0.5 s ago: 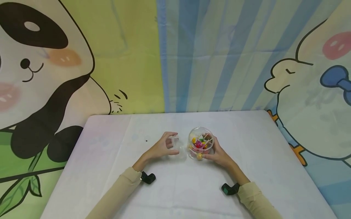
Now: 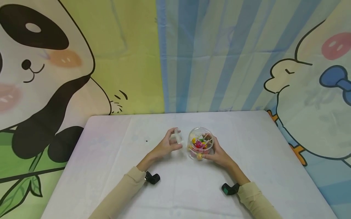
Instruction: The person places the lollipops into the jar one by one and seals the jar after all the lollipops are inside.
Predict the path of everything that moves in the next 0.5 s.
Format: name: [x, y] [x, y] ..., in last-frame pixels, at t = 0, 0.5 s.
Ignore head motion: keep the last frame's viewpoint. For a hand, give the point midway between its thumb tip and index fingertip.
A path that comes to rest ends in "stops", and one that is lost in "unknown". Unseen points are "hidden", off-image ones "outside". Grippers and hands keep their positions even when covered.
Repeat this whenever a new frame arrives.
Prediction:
clear plastic jar lid: [178, 136] [200, 135]
left hand: [178, 136] [199, 135]

